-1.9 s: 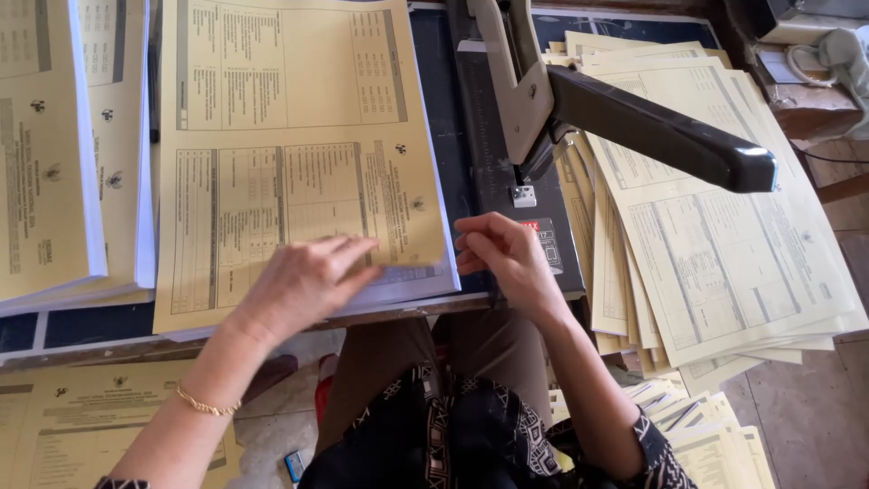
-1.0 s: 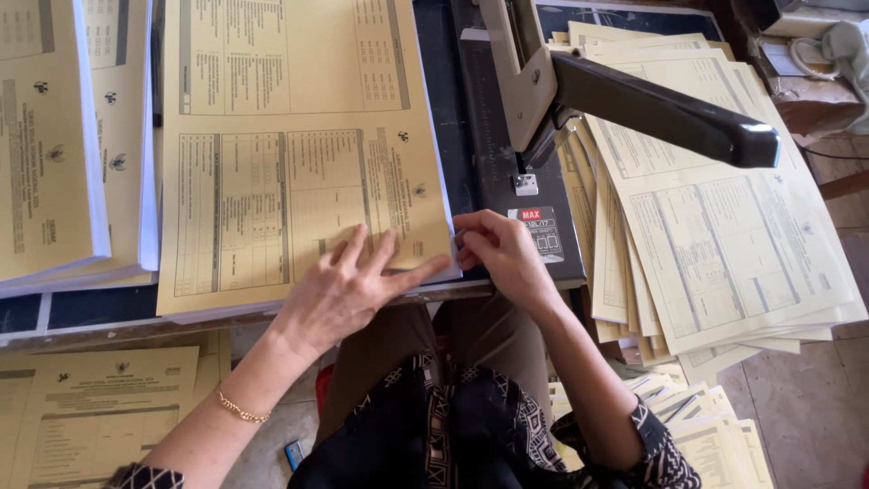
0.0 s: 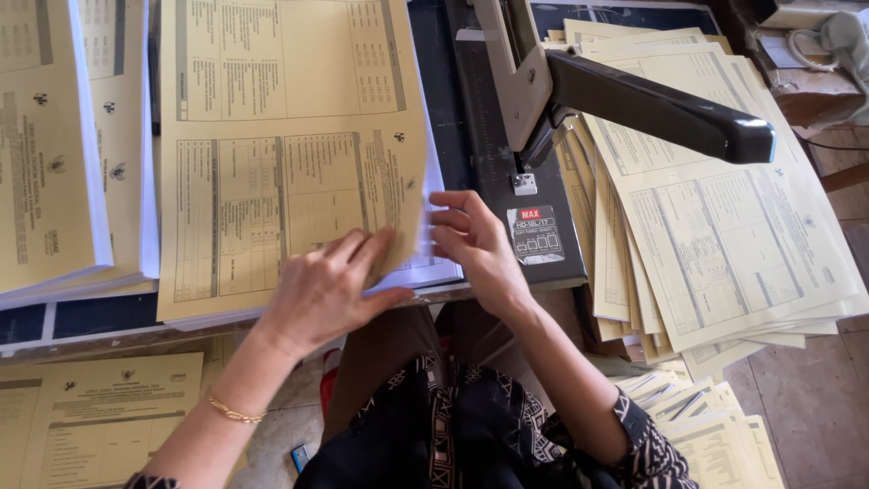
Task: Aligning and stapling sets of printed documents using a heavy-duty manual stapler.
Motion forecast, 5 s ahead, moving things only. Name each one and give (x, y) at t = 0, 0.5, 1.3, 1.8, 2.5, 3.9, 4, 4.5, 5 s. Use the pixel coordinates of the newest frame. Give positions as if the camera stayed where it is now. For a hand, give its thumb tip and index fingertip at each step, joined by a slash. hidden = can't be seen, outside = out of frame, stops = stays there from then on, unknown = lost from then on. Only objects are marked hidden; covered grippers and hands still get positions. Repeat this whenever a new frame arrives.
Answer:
yellow printed document set: (293, 130) (290, 134) (291, 132) (286, 133) (289, 133) (324, 130) (298, 114) (270, 85) (281, 151)
left hand: (408, 295)/(388, 239) (383, 249)/(371, 248) (389, 266)/(380, 241) (386, 280)/(377, 236) (389, 280)/(381, 234) (177, 170)/(162, 126) (104, 129)/outside (10, 132)/(5, 177) (160, 163)/(129, 102)
right hand: (436, 233)/(431, 197) (462, 232)/(457, 199) (414, 196)/(401, 199) (400, 183)/(389, 197) (404, 187)/(391, 190) (483, 176)/(476, 139) (479, 154)/(474, 117) (462, 117)/(469, 78) (478, 205)/(469, 162)

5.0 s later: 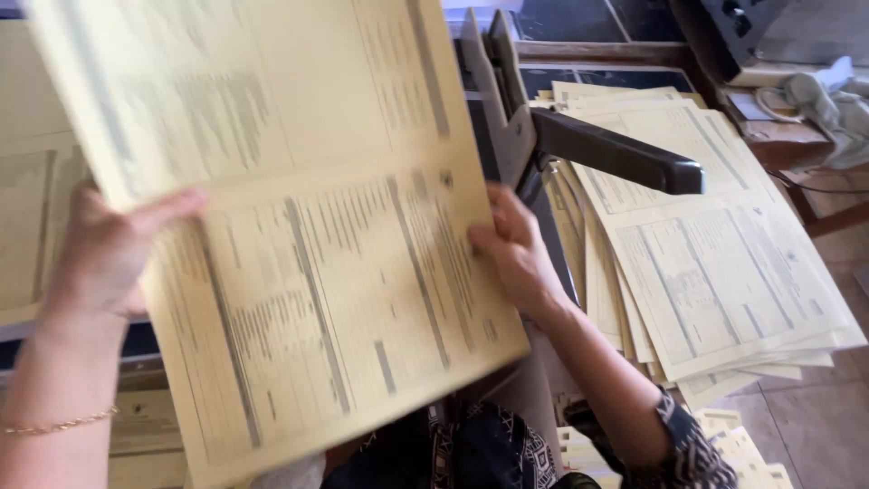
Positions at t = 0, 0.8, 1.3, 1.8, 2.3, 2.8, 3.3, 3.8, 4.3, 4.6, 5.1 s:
yellow printed document set: (306, 187) (471, 217) (469, 219) (471, 216) (470, 218) (511, 221) (508, 223) (561, 213) (561, 213) (563, 209) (570, 206)
left hand: (208, 196)/(188, 149) (397, 217)/(361, 144) (399, 224)/(405, 192) (403, 227)/(406, 186) (401, 225)/(386, 171) (426, 224)/(385, 165) (405, 219)/(387, 170) (467, 207)/(454, 173) (471, 207)/(464, 177) stops
right hand: (471, 233)/(464, 198) (576, 261)/(580, 232) (667, 104)/(626, 117) (553, 231)/(577, 150) (591, 119)/(572, 100) (625, 262)/(626, 219) (611, 260)/(611, 214) (669, 253)/(662, 223) (678, 226)/(680, 213) (612, 115)/(647, 140) (538, 242)/(553, 172)

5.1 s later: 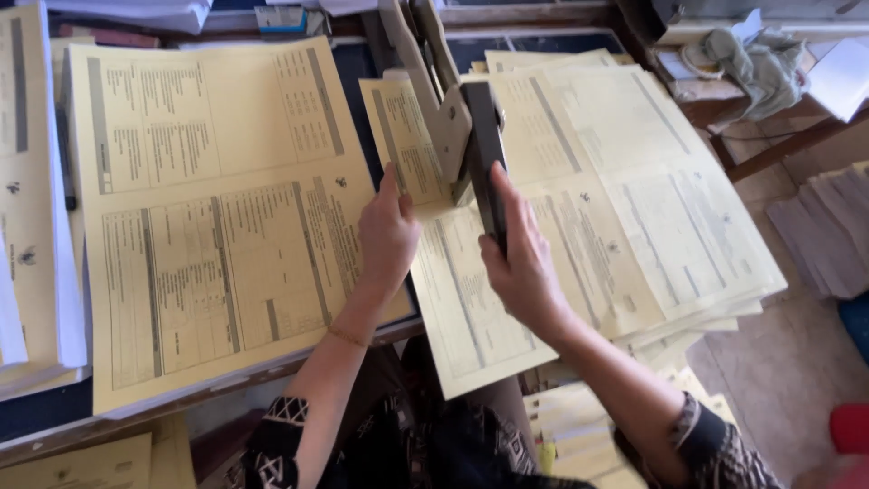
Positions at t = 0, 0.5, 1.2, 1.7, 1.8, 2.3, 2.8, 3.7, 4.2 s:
yellow printed document set: (513, 193) (495, 200) (504, 203) (660, 213) (666, 207) (663, 199) stops
yellow printed document set: (220, 193) (220, 193) (221, 195) (217, 194) (220, 194) (222, 190) (221, 187) (331, 262) (394, 225)
left hand: (409, 201)/(396, 168) (394, 187)/(367, 151) (348, 179)/(346, 184) (346, 179)/(346, 184) (346, 179)/(346, 184) (348, 179)/(347, 183) (348, 178)/(346, 177) (224, 324)/(214, 243) (310, 275)/(318, 230)
right hand: (483, 242)/(491, 165) (579, 188)/(559, 188) (561, 339)/(543, 359) (744, 321)/(744, 282) (743, 324)/(746, 287) (606, 315)/(594, 332) (382, 226)/(383, 237) (476, 301)/(458, 290) (570, 209)/(559, 190)

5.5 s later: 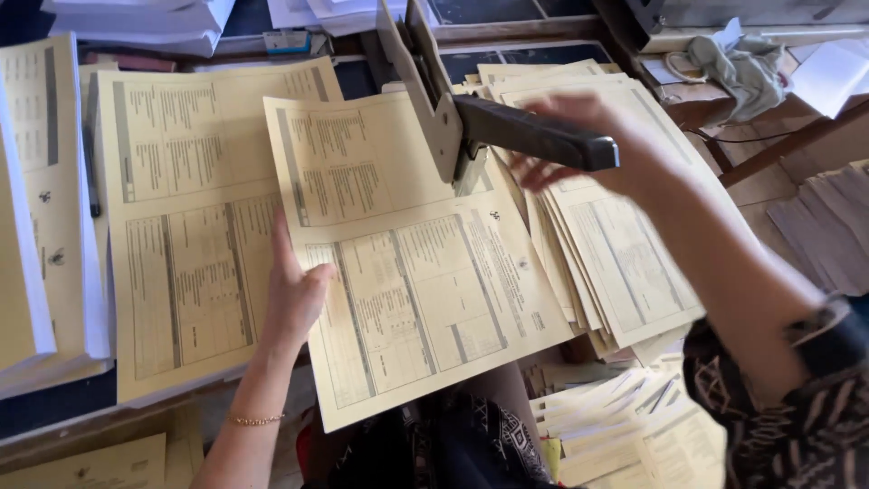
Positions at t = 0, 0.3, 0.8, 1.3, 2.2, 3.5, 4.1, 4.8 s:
yellow printed document set: (405, 221) (409, 232) (488, 202) (490, 205) (501, 201) (545, 210) (648, 204) (635, 192)
yellow printed document set: (210, 204) (210, 204) (210, 204) (210, 204) (210, 204) (210, 204) (266, 192) (259, 179)
left hand: (329, 270)/(278, 201) (324, 275)/(273, 209) (404, 230)/(378, 193) (405, 233)/(384, 200) (407, 232)/(389, 198) (398, 232)/(399, 213) (365, 187)/(355, 191) (376, 190)/(348, 174)
right hand: (538, 92)/(504, 124) (521, 261)/(522, 225) (606, 232)/(604, 203) (617, 205)/(621, 198) (484, 228)/(490, 141) (598, 354)/(595, 356) (710, 310)/(701, 324) (405, 268)/(401, 251)

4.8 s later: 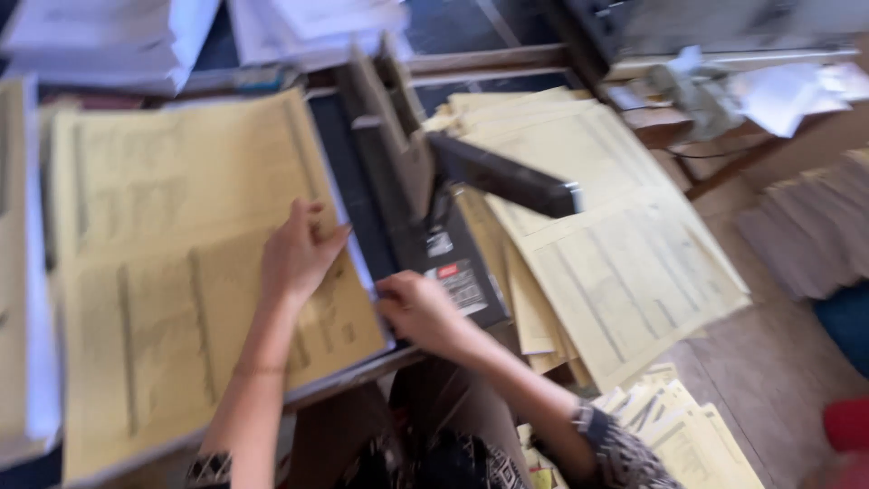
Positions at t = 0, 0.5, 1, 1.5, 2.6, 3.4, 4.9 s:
yellow printed document set: (204, 251) (247, 215) (230, 238) (194, 246) (193, 250) (211, 250) (323, 305)
left hand: (346, 229)/(318, 213) (348, 225)/(331, 206) (331, 226)/(344, 223) (316, 239)/(322, 215) (319, 228)/(309, 210) (310, 226)/(301, 206) (248, 343)/(236, 317)
right hand: (377, 307)/(374, 289) (373, 286)/(367, 276) (342, 277)/(340, 275) (367, 283)/(364, 254) (318, 260)/(326, 254) (312, 233)/(327, 241) (441, 334)/(441, 284)

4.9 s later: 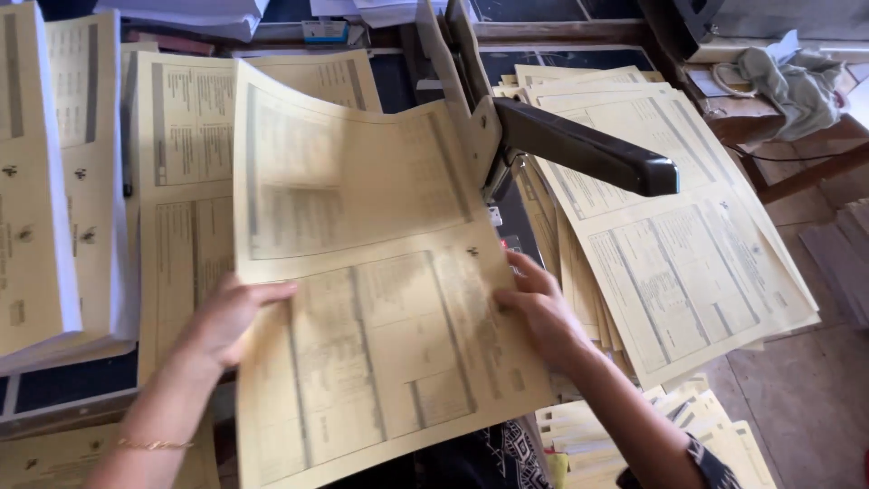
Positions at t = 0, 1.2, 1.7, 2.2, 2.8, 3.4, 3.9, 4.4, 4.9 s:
yellow printed document set: (373, 261) (437, 222) (441, 225) (433, 224) (523, 209) (528, 210) (524, 210) (525, 210) (518, 208)
left hand: (300, 288)/(289, 262) (365, 237)/(362, 194) (366, 238)/(361, 194) (349, 234)/(301, 173) (435, 215)/(406, 171) (439, 212)/(411, 172) (433, 204)/(412, 164) (432, 203)/(411, 167) (431, 205)/(407, 170)
right hand: (492, 303)/(495, 253) (562, 143)/(549, 109) (516, 245)/(529, 169) (523, 269)/(536, 235) (636, 251)/(634, 217) (641, 251)/(637, 220) (624, 68)/(605, 82) (513, 243)/(515, 184) (583, 247)/(562, 281)

